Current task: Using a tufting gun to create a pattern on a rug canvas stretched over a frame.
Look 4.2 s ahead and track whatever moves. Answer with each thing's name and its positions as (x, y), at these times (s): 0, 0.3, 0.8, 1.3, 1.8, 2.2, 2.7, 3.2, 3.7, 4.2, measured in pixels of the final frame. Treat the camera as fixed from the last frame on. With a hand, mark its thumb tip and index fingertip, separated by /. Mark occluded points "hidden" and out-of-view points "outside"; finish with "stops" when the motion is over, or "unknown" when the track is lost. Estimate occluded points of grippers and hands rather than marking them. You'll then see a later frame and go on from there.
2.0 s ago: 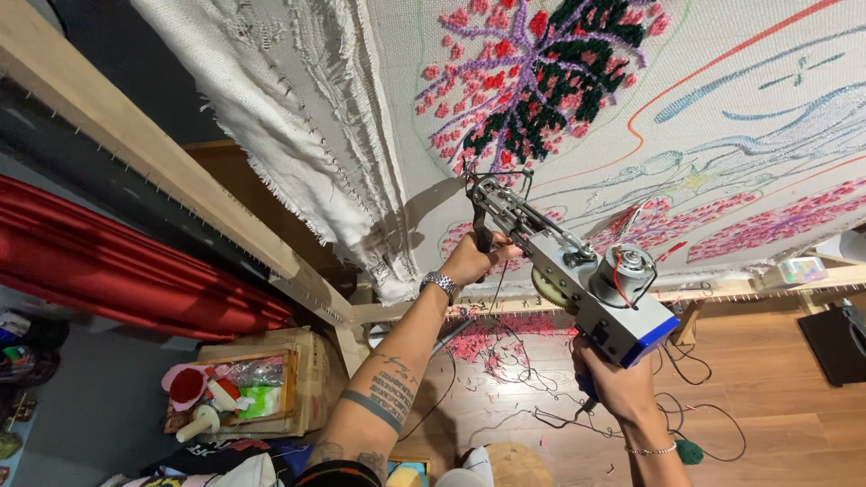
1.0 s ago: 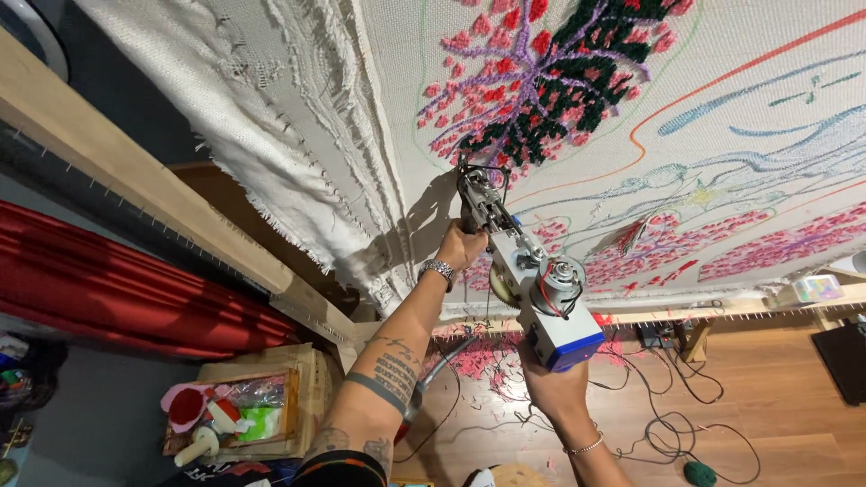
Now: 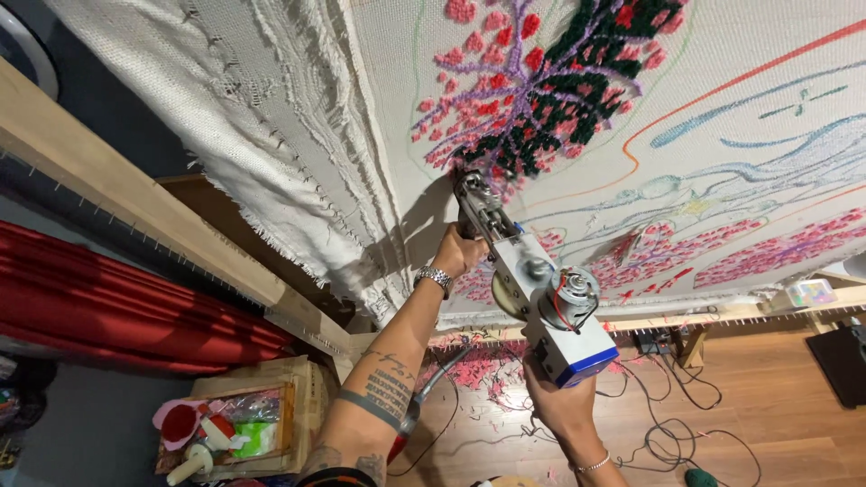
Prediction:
silver and blue tufting gun: (532, 277) (539, 280) (605, 309) (618, 318) (586, 318) (580, 318) (555, 300) (512, 278) stops
left hand: (481, 232)/(476, 229) (493, 240)/(485, 238) (532, 263)/(526, 256) (536, 264)/(528, 265) (523, 285)/(515, 290) (518, 286)/(511, 289) (505, 268)/(493, 267) (473, 245)/(471, 245) (473, 239)/(472, 236) (478, 247)/(456, 227)
right hand: (526, 357)/(537, 339) (534, 360)/(546, 350) (604, 399)/(605, 388) (615, 403)/(615, 396) (594, 402)/(594, 390) (589, 402)/(589, 390) (558, 382)/(563, 376) (511, 353)/(528, 331) (514, 353)/(527, 333) (513, 353)/(517, 337)

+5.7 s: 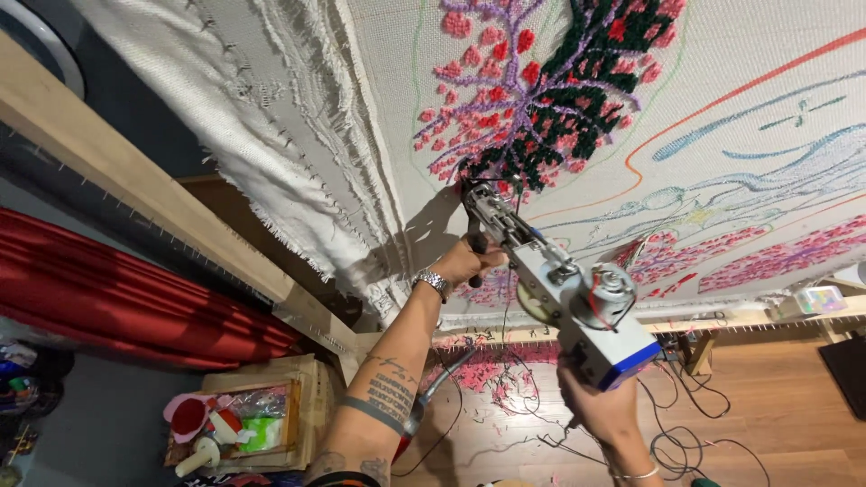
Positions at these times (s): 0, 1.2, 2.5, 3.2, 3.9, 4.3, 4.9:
silver and blue tufting gun: (556, 288) (581, 310) (526, 276) (540, 276) (615, 305) (593, 314) (578, 306)
left hand: (507, 256)/(489, 259) (521, 280)/(509, 286) (482, 252)/(474, 226) (485, 245)/(480, 224) (540, 265)/(533, 274) (530, 286)/(523, 291) (523, 279)/(519, 286)
right hand: (560, 366)/(565, 353) (589, 392)/(589, 387) (524, 349)/(536, 330) (534, 349)/(540, 343) (620, 394)/(621, 384) (604, 404)/(600, 385) (585, 390)/(581, 369)

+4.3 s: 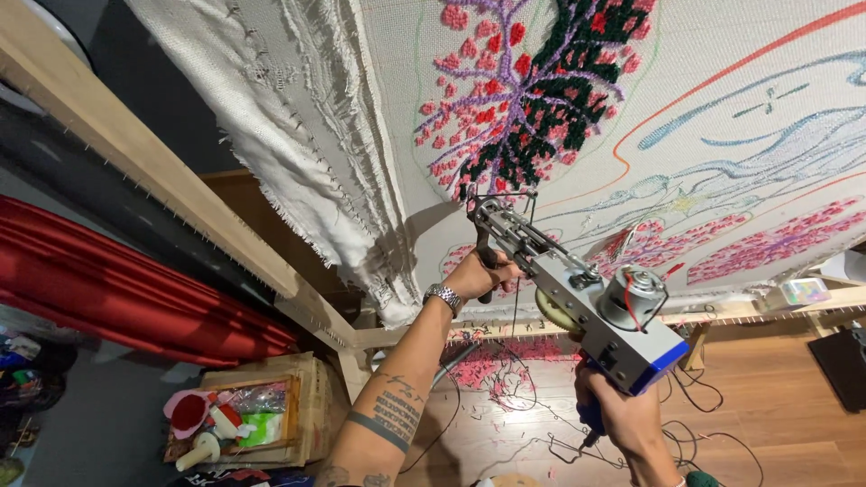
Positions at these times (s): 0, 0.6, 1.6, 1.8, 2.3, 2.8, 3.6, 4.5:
silver and blue tufting gun: (578, 294) (564, 287) (565, 289) (560, 282) (512, 272) (511, 274) (510, 270) (570, 284)
left hand: (518, 271)/(512, 276) (512, 266)/(509, 273) (515, 268)/(506, 270) (511, 261)/(502, 264) (477, 248)/(468, 249) (468, 244)/(472, 247) (489, 230)/(489, 222) (514, 253)/(496, 256)
right hand: (589, 374)/(585, 358) (571, 362)/(567, 344) (572, 364)/(566, 343) (565, 356)/(560, 341) (512, 338)/(526, 317) (510, 342)/(517, 324) (512, 341)/(520, 327) (580, 366)/(584, 357)

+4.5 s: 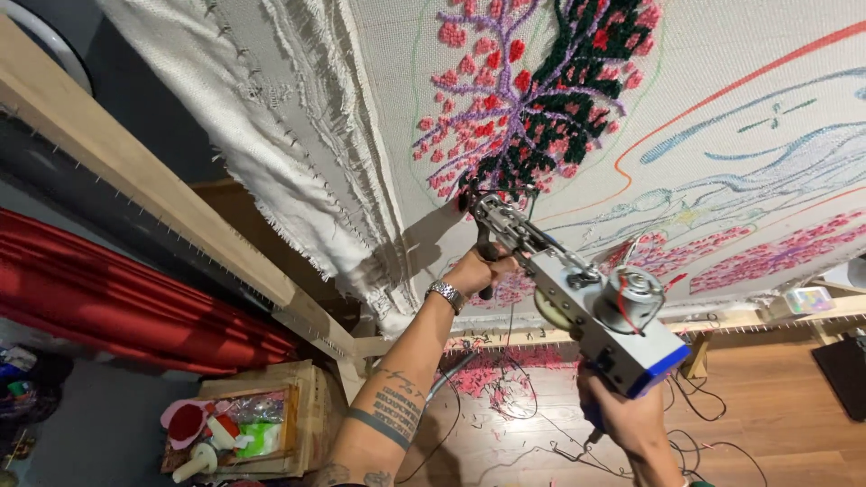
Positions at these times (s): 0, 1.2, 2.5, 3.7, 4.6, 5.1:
silver and blue tufting gun: (575, 292) (644, 325) (631, 326) (598, 308) (556, 284) (527, 282)
left hand: (517, 259)/(500, 262) (470, 215)/(465, 209) (537, 295)/(539, 269) (539, 284)/(539, 280) (504, 247)/(498, 247) (486, 251)/(467, 242)
right hand: (586, 376)/(589, 367) (646, 416)/(650, 404) (640, 421)/(640, 402) (609, 395)/(609, 383) (555, 358)/(559, 351) (521, 352)/(530, 332)

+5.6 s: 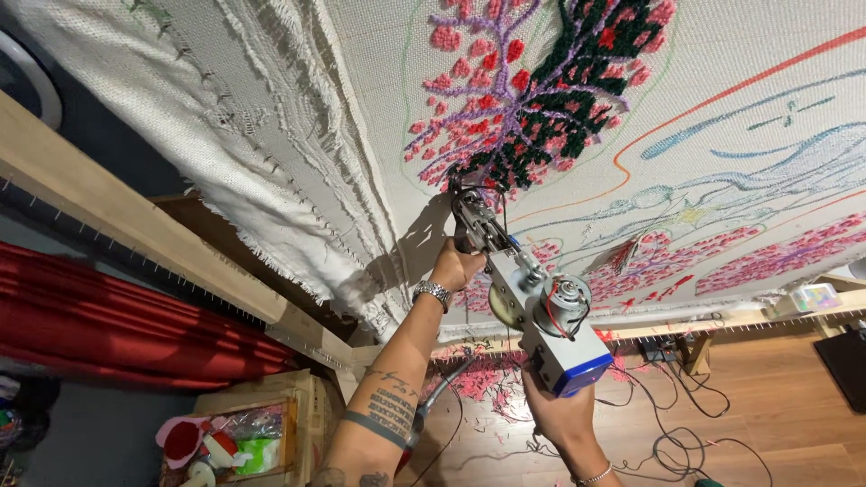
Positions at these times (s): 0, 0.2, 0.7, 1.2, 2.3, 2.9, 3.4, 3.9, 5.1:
silver and blue tufting gun: (528, 289) (529, 289) (546, 298) (594, 317) (581, 320) (548, 302) (532, 280) (536, 281) (548, 277)
left hand: (483, 254)/(474, 242) (486, 255)/(468, 241) (494, 259)/(476, 245) (524, 279)/(517, 280) (525, 291)/(510, 288) (498, 266)/(490, 263) (483, 250)/(471, 242) (487, 246)/(477, 236) (493, 245)/(487, 251)
right hand: (524, 371)/(537, 352) (525, 372)/(536, 352) (542, 382)/(550, 370) (602, 410)/(605, 394) (595, 414)/(592, 395) (562, 382)/(570, 357) (530, 362)/(535, 350) (537, 362)/(543, 345) (548, 362)/(551, 353)

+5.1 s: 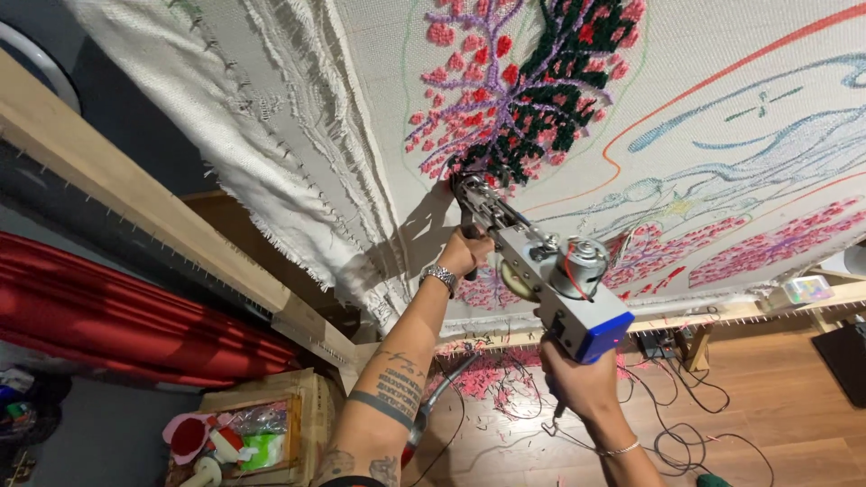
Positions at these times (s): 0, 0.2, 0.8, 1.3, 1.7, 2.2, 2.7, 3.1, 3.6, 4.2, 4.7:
silver and blue tufting gun: (543, 268) (568, 277) (610, 298) (612, 303) (597, 300) (591, 293) (563, 275) (528, 277) (545, 274) (576, 278) (624, 294)
left hand: (491, 241)/(485, 247) (508, 256)/(500, 255) (543, 270)/(534, 276) (543, 280)/(541, 275) (542, 286)/(534, 293) (533, 278)/(524, 285) (516, 257)/(507, 258) (488, 262)/(494, 256) (497, 245)/(468, 233) (522, 252)/(511, 248) (548, 266)/(541, 262)
right hand: (543, 344)/(546, 336) (578, 358)/(573, 335) (619, 388)/(612, 358) (626, 395)/(619, 365) (611, 390)/(599, 362) (603, 380)/(590, 351) (573, 355)/(568, 336) (539, 347)/(549, 321) (545, 345)/(551, 322) (584, 356)/(585, 348) (636, 381)/(629, 355)

